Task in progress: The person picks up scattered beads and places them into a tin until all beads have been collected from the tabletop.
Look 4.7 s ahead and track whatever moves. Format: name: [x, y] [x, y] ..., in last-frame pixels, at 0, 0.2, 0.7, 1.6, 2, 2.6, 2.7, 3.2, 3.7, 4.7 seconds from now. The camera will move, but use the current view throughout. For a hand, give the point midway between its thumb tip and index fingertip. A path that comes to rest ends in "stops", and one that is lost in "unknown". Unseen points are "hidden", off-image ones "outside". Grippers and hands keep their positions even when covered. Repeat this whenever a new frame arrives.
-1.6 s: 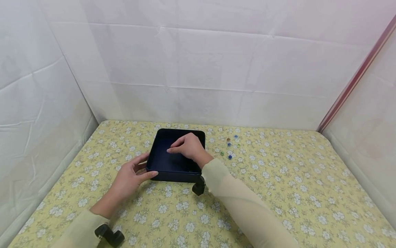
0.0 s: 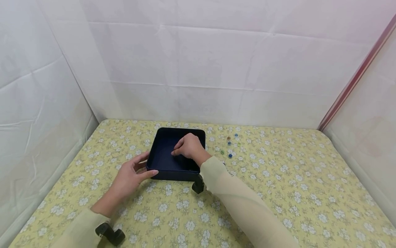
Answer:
amber glass bead: [173, 152] [190, 170] stops
right hand: [170, 151] [170, 150] [173, 146] [190, 141] [202, 141] [215, 143] [216, 143] [221, 147] [223, 151] [224, 156]

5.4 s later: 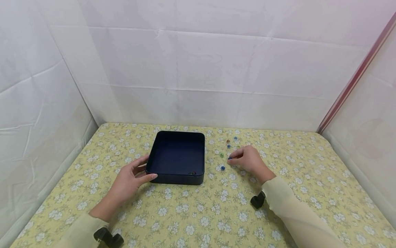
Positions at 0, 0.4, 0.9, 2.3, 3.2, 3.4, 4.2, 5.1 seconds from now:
dark blue glass bead: [230, 158] [229, 157] [226, 156] [207, 154] [196, 150] [194, 149] [186, 146] [176, 145]
right hand: [223, 158] [222, 158] [219, 156] [202, 154] [192, 150] [190, 150] [182, 147] [172, 146]

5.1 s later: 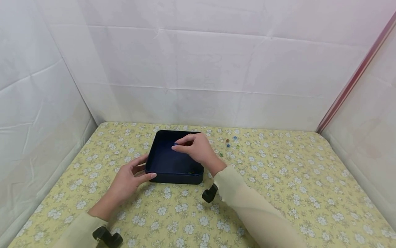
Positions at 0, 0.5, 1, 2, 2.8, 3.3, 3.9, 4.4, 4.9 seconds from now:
dark blue glass bead: [175, 145] [171, 148] [170, 151] [169, 154] [171, 157] [173, 161] [191, 168] stops
right hand: [172, 146] [167, 149] [165, 152] [166, 155] [167, 158] [168, 157] [169, 153] [172, 149] [183, 143]

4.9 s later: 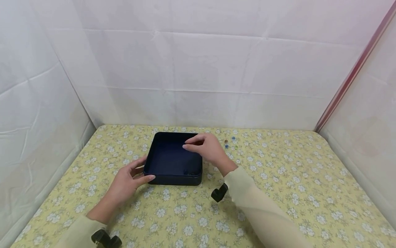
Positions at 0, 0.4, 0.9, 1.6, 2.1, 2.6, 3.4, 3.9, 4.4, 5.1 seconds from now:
right hand: [182, 145] [196, 141] [210, 140] [220, 140] [222, 143] [225, 145] [229, 147] stops

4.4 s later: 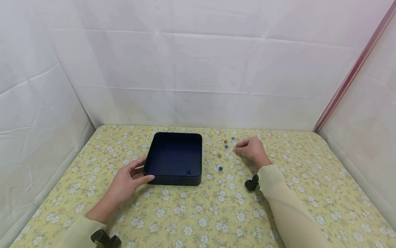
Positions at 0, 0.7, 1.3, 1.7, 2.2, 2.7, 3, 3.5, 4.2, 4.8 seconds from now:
clear pale green glass bead: [236, 147] [235, 147] [236, 148] [234, 149] [232, 151] [228, 152] [224, 152] [219, 153] [211, 154] [201, 151]
right hand: [229, 147] [229, 148] [229, 148] [228, 149] [225, 151] [221, 153] [217, 153] [212, 154] [205, 154] [196, 153]

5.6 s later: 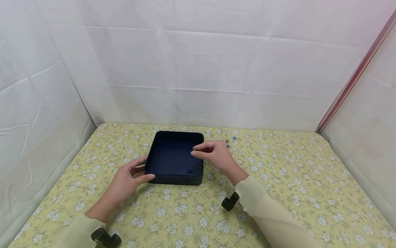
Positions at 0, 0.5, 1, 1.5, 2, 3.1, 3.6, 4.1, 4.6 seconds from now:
clear pale green glass bead: [194, 149] [191, 147] [185, 147] [178, 146] [172, 147] [169, 151] [170, 154] [171, 156] [172, 158]
right hand: [190, 150] [186, 148] [181, 148] [174, 148] [168, 148] [166, 153] [167, 155] stops

